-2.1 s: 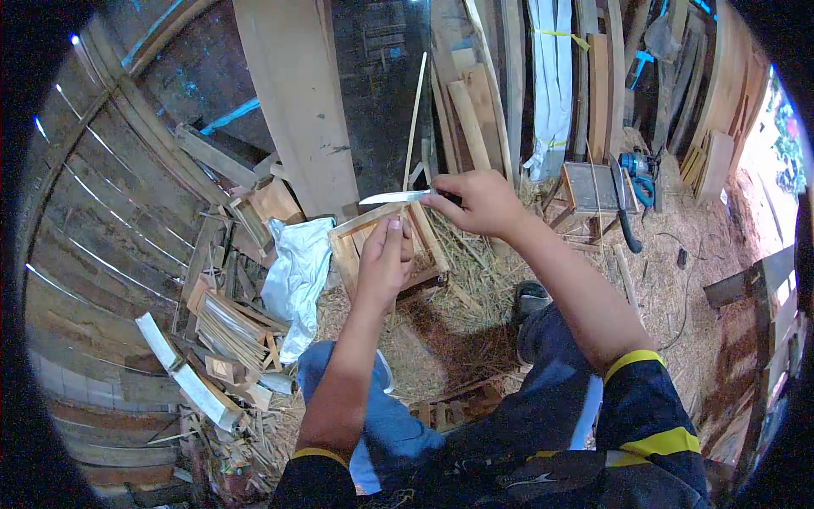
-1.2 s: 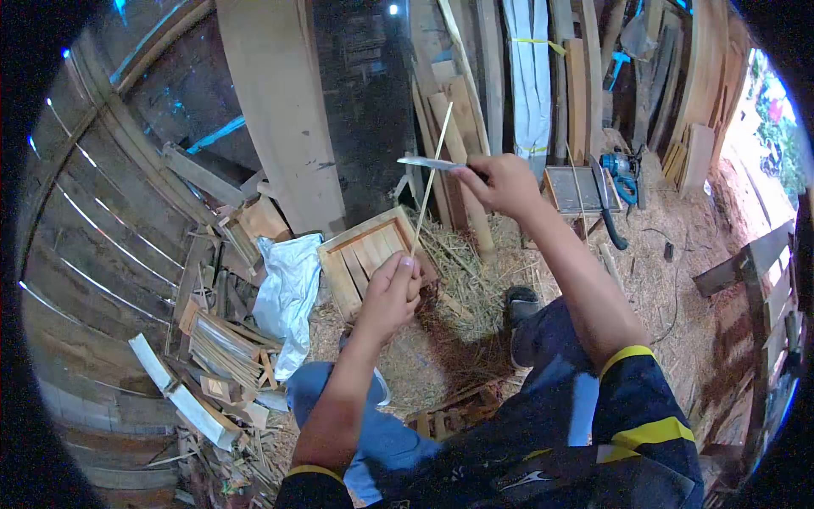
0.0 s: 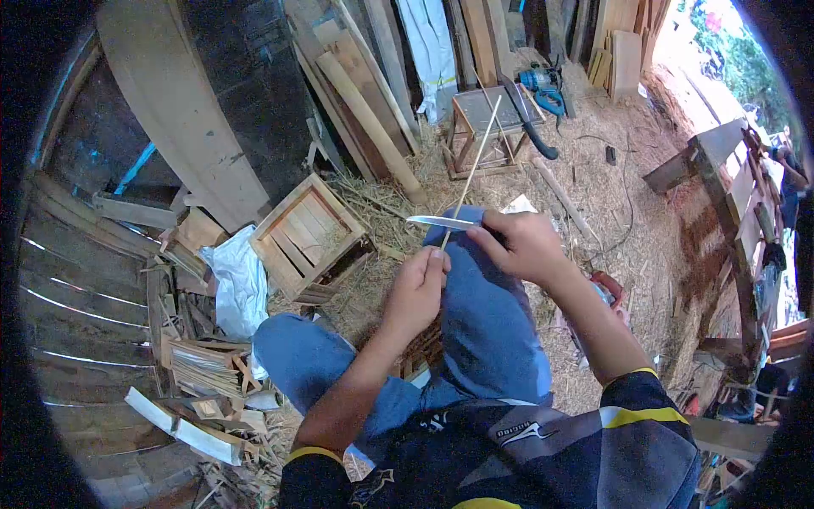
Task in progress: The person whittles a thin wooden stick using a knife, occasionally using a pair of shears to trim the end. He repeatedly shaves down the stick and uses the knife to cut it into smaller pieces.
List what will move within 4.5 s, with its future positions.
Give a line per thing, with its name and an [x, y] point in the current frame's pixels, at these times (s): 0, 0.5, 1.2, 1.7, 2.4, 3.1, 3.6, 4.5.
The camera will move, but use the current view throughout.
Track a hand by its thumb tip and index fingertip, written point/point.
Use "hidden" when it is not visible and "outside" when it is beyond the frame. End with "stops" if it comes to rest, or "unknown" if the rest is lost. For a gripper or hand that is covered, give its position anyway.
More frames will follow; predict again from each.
knife with dark handle: [455, 224] [469, 224] [469, 227] [474, 227] [497, 202] [456, 240] [459, 237] [463, 224]
thin wooden stick: [472, 173] [490, 190] [482, 204] [471, 224] [438, 281] [463, 211] [462, 215] [434, 268]
left hand: [438, 251]/[445, 272] [451, 265]/[452, 280] [438, 281]/[437, 292] [423, 302]/[422, 314] [390, 358]/[391, 372] [431, 295]/[435, 312] [428, 300]/[429, 310] [401, 353]/[404, 362]
right hand: [473, 234]/[492, 234] [486, 234]/[507, 236] [488, 236]/[512, 240] [491, 237]/[513, 238] [509, 217]/[523, 225] [475, 250]/[494, 249] [476, 248]/[494, 248] [478, 236]/[496, 239]

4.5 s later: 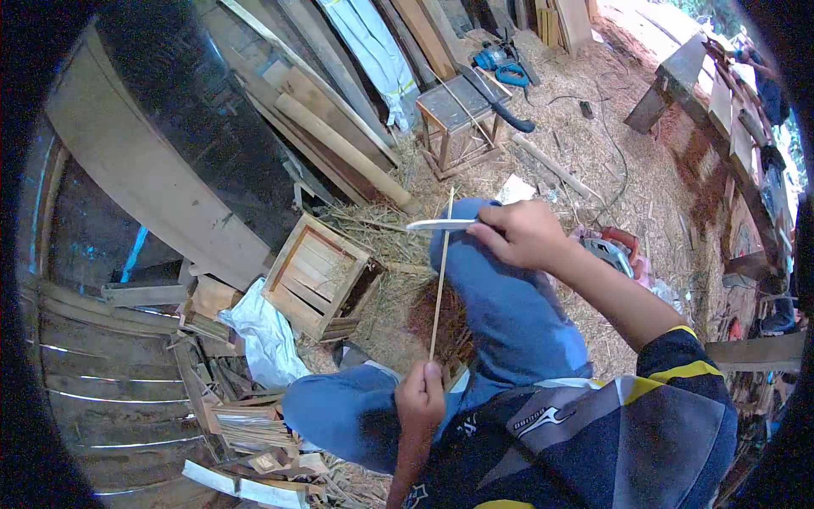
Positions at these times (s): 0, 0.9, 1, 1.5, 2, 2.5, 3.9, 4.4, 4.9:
knife with dark handle: [455, 225] [454, 245] [458, 237] [485, 162] [493, 139] [516, 159] [462, 255] [459, 258] [462, 244]
thin wooden stick: [441, 275] [450, 225] [452, 236] [437, 258] [451, 223] [425, 225] [449, 262] [452, 266] [451, 284]
left hand: [431, 365]/[436, 373] [443, 315]/[446, 332] [446, 326]/[449, 341] [433, 351]/[441, 372] [442, 330]/[450, 360] [426, 326]/[441, 343] [447, 299]/[453, 298] [452, 291]/[461, 291] [447, 316]/[457, 319]
right hand: [473, 233]/[492, 230] [472, 251]/[494, 244] [475, 244]/[497, 240] [494, 180]/[493, 206] [466, 180]/[459, 192] [486, 165]/[487, 161] [479, 263]/[505, 256] [475, 264]/[503, 258] [477, 253]/[502, 253]

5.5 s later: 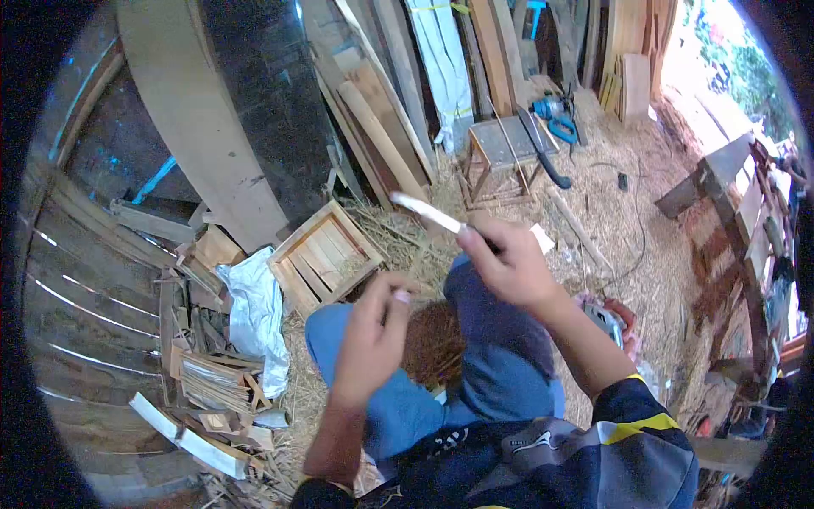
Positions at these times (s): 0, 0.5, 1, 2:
knife with dark handle: [439, 218] [386, 108] [351, 176] [322, 221]
thin wooden stick: [413, 286] [325, 158] [315, 191] [292, 221]
left hand: [396, 288]/[404, 296] [321, 170]/[330, 178] [320, 196]/[330, 202] [303, 226]/[314, 232]
right hand: [458, 237]/[472, 243] [386, 125]/[391, 141] [358, 180]/[386, 178] [331, 223]/[360, 210]

